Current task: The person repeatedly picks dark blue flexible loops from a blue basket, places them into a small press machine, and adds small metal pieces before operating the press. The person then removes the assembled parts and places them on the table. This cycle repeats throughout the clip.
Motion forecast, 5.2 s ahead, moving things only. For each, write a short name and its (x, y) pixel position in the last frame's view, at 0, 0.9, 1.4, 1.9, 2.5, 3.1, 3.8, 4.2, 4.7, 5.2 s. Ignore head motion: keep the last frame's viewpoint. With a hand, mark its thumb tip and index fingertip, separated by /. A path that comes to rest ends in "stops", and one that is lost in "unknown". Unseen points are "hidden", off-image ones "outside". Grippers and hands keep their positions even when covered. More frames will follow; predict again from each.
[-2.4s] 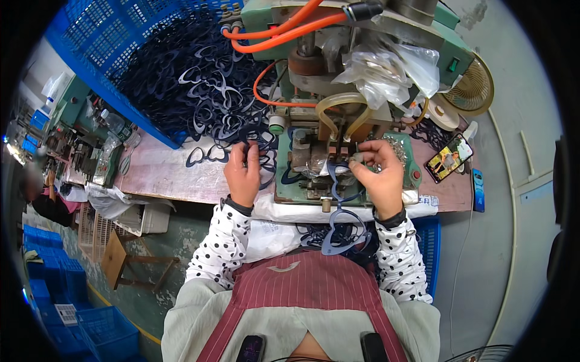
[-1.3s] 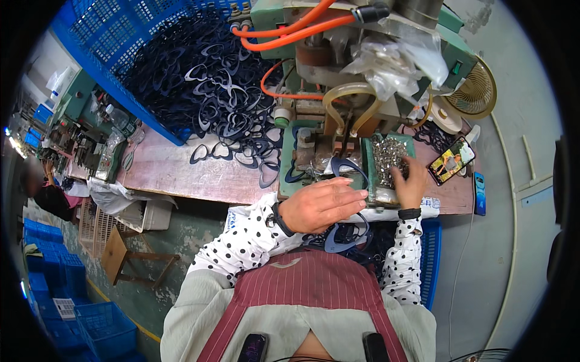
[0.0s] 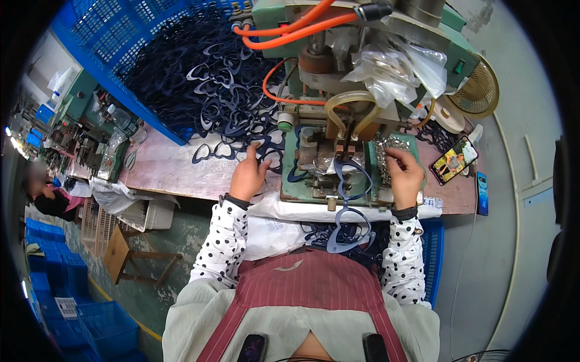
dark blue heart-shaped glasses frame: (260, 159) (322, 201) (329, 200) (348, 202) (349, 202) (349, 202) (345, 205) hidden hidden hidden
dark blue heart-shaped glasses frame: hidden hidden hidden hidden hidden (265, 153) (243, 129) (348, 205) stops
left hand: (268, 162)/(257, 143) (326, 193)/(337, 184) (334, 204)/(346, 195) (346, 210)/(361, 203) (251, 126)/(256, 120) (258, 162)/(266, 153) (248, 132)/(243, 127) (348, 218)/(362, 208) (346, 213)/(362, 202) (257, 152)/(252, 145)
right hand: (388, 160)/(387, 151) (342, 155)/(359, 136) (347, 156)/(367, 134) (405, 176)/(411, 169) (403, 163)/(405, 165) (401, 164)/(401, 161) (346, 156)/(361, 138) (375, 147)/(390, 131) (394, 169)/(399, 164) (406, 163)/(407, 162)

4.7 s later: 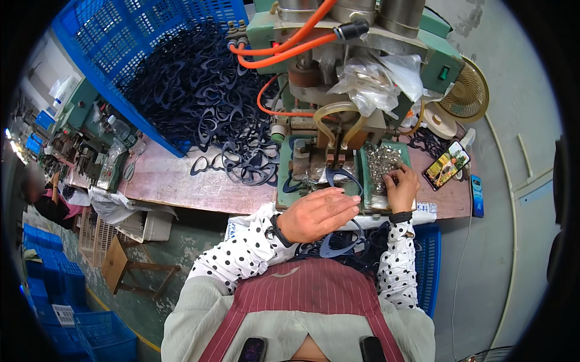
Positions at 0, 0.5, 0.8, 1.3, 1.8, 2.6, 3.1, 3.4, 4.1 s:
dark blue heart-shaped glasses frame: hidden hidden (238, 155) (293, 184) (336, 226) (344, 212) stops
dark blue heart-shaped glasses frame: hidden hidden hidden hidden hidden hidden hidden (258, 158) (331, 205)
left hand: (341, 220)/(356, 210) (254, 164)/(250, 157) (244, 153)/(236, 158) (303, 187)/(312, 179) (339, 229)/(354, 225) (342, 226)/(360, 216) (268, 141)/(256, 141) (265, 161)/(261, 156) (334, 208)/(348, 198)
right hand: (389, 178)/(393, 173) (400, 172)/(401, 170) (399, 171)/(400, 169) (364, 167)/(363, 159) (340, 164)/(356, 147) (390, 178)/(397, 171) (398, 173)/(399, 174) (400, 174)/(401, 173) (358, 169)/(356, 162)

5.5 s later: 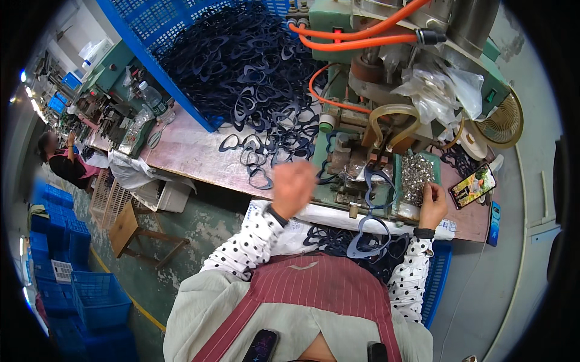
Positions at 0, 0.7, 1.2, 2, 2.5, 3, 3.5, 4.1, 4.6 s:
dark blue heart-shaped glasses frame: hidden (269, 145) (365, 209) (368, 216) (372, 216) (370, 214) (370, 214) hidden hidden
dark blue heart-shaped glasses frame: (256, 167) (256, 167) (256, 167) (256, 167) (256, 167) (260, 152) (283, 143) (373, 233) (375, 213)
left hand: (314, 183)/(317, 175) (275, 145)/(273, 138) (370, 216)/(388, 209) (368, 225)/(390, 220) (368, 226)/(388, 221) (268, 157)/(271, 149) (281, 148)/(286, 139) (366, 238)/(386, 235) (369, 224)/(390, 222)
right hand: (428, 186)/(429, 185) (421, 178)/(423, 175) (381, 176)/(395, 161) (427, 184)/(433, 177) (388, 188)/(390, 181) (422, 180)/(423, 176) (411, 174)/(411, 167) (375, 165)/(391, 150) (426, 191)/(432, 185)

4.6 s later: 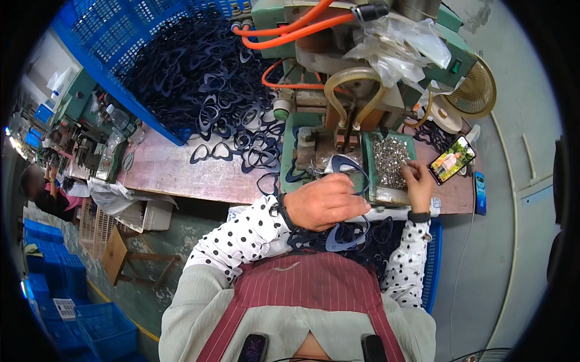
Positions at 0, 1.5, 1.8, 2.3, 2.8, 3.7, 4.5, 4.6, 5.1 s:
dark blue heart-shaped glasses frame: hidden (314, 177) (344, 198) (344, 215) (345, 204) (347, 202) (345, 203) (343, 203) hidden
dark blue heart-shaped glasses frame: (211, 152) (211, 152) (211, 152) (211, 152) (211, 152) (211, 154) (254, 150) (281, 164) (274, 112)
left hand: (346, 214)/(366, 208) (312, 178)/(327, 170) (348, 206)/(363, 196) (345, 222)/(364, 216) (346, 212)/(365, 206) (208, 151)/(204, 159) (262, 146)/(263, 134) (280, 158)/(283, 143) (285, 121)/(290, 110)
right hand: (402, 171)/(408, 164) (389, 155)/(388, 151) (358, 163)/(358, 153) (357, 154)/(372, 133) (390, 172)/(396, 165) (402, 165)/(403, 162) (348, 158)/(359, 142) (344, 155)/(358, 137) (342, 155)/(360, 136)

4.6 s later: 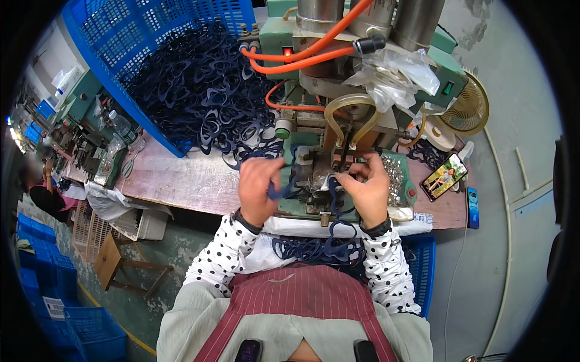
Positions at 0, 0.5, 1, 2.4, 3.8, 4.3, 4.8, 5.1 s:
dark blue heart-shaped glasses frame: (279, 181) (275, 132) (342, 219) (339, 219) (339, 219) hidden hidden hidden
dark blue heart-shaped glasses frame: hidden hidden hidden (213, 144) (263, 199) (288, 163) (342, 220) (339, 218)
dark blue heart-shaped glasses frame: hidden hidden hidden hidden (255, 194) (291, 170) (338, 238) (338, 235)
left hand: (278, 176)/(282, 161) (285, 141)/(290, 130) (343, 230)/(356, 219) (225, 140)/(221, 137) (251, 185)/(254, 182) (286, 158)/(294, 148) (335, 234)/(356, 227) (335, 229)/(354, 219)
right hand: (339, 174)/(353, 157) (337, 174)/(355, 155) (388, 168)/(398, 158) (403, 181)/(403, 182) (379, 175)/(380, 168) (337, 175)/(354, 156) (378, 169)/(392, 154) (399, 182)/(407, 175)

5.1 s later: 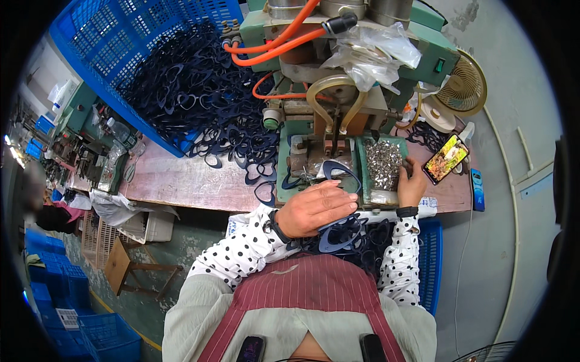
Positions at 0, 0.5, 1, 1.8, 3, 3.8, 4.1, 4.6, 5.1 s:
dark blue heart-shaped glasses frame: (338, 223) (328, 201) (331, 210) (336, 201) (336, 203) (339, 203) (338, 203) (345, 206) (345, 206)
left hand: (336, 217)/(354, 206) (322, 212)/(331, 197) (332, 225)/(337, 215) (328, 207)/(331, 197) (334, 189)/(336, 191) (339, 188)/(338, 190) (330, 188)/(334, 196) (262, 156)/(258, 149) (240, 144)/(237, 151)
right hand: (400, 167)/(407, 159) (394, 165)/(395, 165) (394, 167)/(394, 163) (342, 167)/(347, 152) (403, 162)/(409, 153) (381, 178)/(394, 164) (389, 175)/(397, 167) (398, 167)/(399, 165) (398, 167)/(399, 164)

